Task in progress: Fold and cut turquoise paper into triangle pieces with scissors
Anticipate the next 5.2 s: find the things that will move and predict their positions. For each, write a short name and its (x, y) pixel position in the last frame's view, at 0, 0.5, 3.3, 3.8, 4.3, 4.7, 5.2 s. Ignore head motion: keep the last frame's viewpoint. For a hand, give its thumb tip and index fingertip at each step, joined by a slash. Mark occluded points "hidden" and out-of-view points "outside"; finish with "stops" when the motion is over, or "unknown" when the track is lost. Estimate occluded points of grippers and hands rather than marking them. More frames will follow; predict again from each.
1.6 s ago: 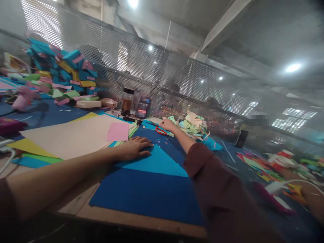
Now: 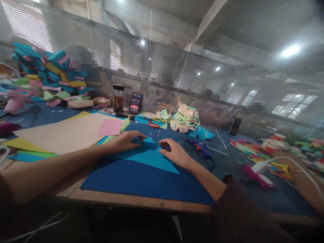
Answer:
turquoise paper triangle: (144, 154) (145, 154) hidden hidden (113, 126) (103, 134) (103, 134)
turquoise paper triangle: hidden hidden (152, 152) (142, 148) (159, 130) (166, 125) (153, 131)
right hand: (160, 151)/(158, 145) (160, 146)/(159, 147) (161, 164)/(156, 149) (163, 150)/(160, 150) (176, 133)/(175, 133) (183, 128)/(181, 128) (176, 134)/(171, 133)

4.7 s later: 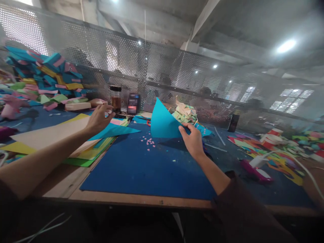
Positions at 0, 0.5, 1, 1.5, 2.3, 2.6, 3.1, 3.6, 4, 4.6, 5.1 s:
turquoise paper triangle: (164, 124) (151, 130) (151, 130) (150, 128) (151, 143) (153, 142) stops
left hand: (115, 113)/(113, 109) (141, 136)/(142, 121) (142, 132)/(141, 127) (139, 130)/(140, 126) (143, 142)/(143, 140) (144, 148)/(143, 147) (145, 149)/(141, 150) (146, 150)/(143, 150) (150, 151)/(146, 151) stops
right hand: (181, 126)/(179, 126) (174, 132)/(169, 131) (172, 133)/(168, 133) (173, 134)/(169, 133) (163, 152)/(162, 154) (165, 151)/(164, 153) (162, 155)/(163, 155) (161, 154)/(162, 154) (162, 154)/(163, 154) (157, 153)/(159, 154) (156, 153)/(159, 154)

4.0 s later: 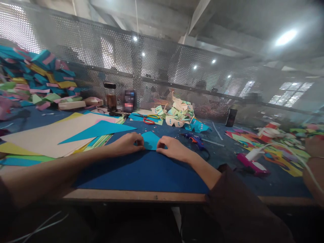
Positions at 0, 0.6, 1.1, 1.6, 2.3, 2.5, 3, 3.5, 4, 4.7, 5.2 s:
left hand: (145, 148)/(142, 148) (146, 146)/(143, 148) (146, 148)/(144, 149) (146, 147)/(144, 148) (146, 148)/(145, 149) (146, 148)/(148, 151) stops
right hand: (157, 150)/(158, 150) (152, 150)/(155, 150) (151, 150)/(154, 150) (151, 149)/(155, 150) (152, 149)/(155, 150) (154, 150)/(155, 151) (155, 150)/(157, 151) (157, 150)/(160, 151) (159, 150)/(161, 151) (162, 151)/(164, 152) (163, 152)/(166, 152)

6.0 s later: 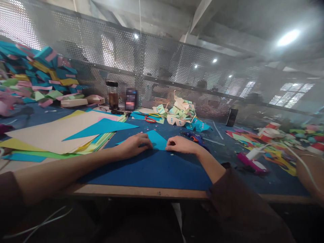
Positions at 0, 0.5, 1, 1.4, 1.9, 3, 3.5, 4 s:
right hand: (166, 150)/(168, 150) (168, 150)/(170, 152) (169, 151)/(174, 152) (170, 151)/(175, 152) (171, 151)/(177, 152) (175, 151)/(179, 152) (177, 152)/(180, 153) (178, 152)/(181, 153)

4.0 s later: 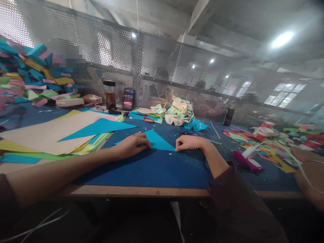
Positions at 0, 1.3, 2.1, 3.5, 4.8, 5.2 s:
right hand: (176, 152)/(179, 152) (174, 148)/(168, 144) (157, 149)/(160, 148) (173, 151)/(174, 152) (171, 144)/(170, 144) (160, 148)/(160, 147)

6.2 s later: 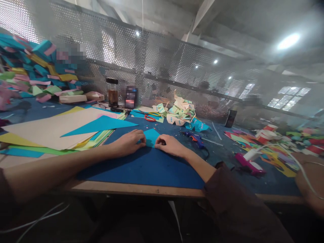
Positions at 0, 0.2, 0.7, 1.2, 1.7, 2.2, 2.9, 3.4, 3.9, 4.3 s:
turquoise paper triangle: (151, 138) (151, 137) (149, 138) (148, 138) (147, 138) stops
left hand: (144, 144)/(144, 144) (143, 144)/(142, 144) (139, 144)/(138, 144) (137, 143)/(135, 143) (132, 142)/(131, 143) (130, 142)/(128, 143) (124, 141)/(123, 142) (121, 141)/(120, 141) (120, 140)/(119, 141) (118, 138)/(118, 141)

